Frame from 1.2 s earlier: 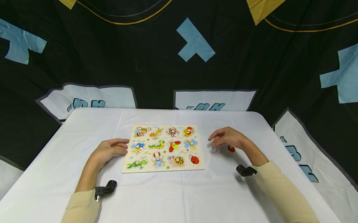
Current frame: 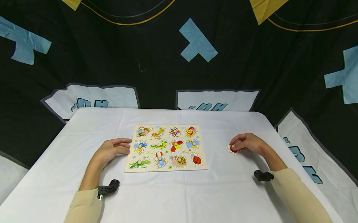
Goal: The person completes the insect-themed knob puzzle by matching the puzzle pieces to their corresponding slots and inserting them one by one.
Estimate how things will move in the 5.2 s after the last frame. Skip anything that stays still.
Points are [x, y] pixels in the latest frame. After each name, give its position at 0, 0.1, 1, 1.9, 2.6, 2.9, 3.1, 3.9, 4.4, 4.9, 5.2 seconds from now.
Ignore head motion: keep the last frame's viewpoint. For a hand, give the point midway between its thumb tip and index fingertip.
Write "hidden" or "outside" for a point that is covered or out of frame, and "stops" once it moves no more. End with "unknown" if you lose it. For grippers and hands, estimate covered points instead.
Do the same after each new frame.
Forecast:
red ladybug puzzle piece: [233, 149] [233, 149] [233, 148] [233, 148] [225, 149] [220, 150] [217, 151] [206, 154] [199, 158] stops
right hand: [227, 145] [227, 145] [227, 147] [227, 145] [219, 146] [214, 148] [211, 149] [200, 152] [194, 156] [193, 157] [192, 157]

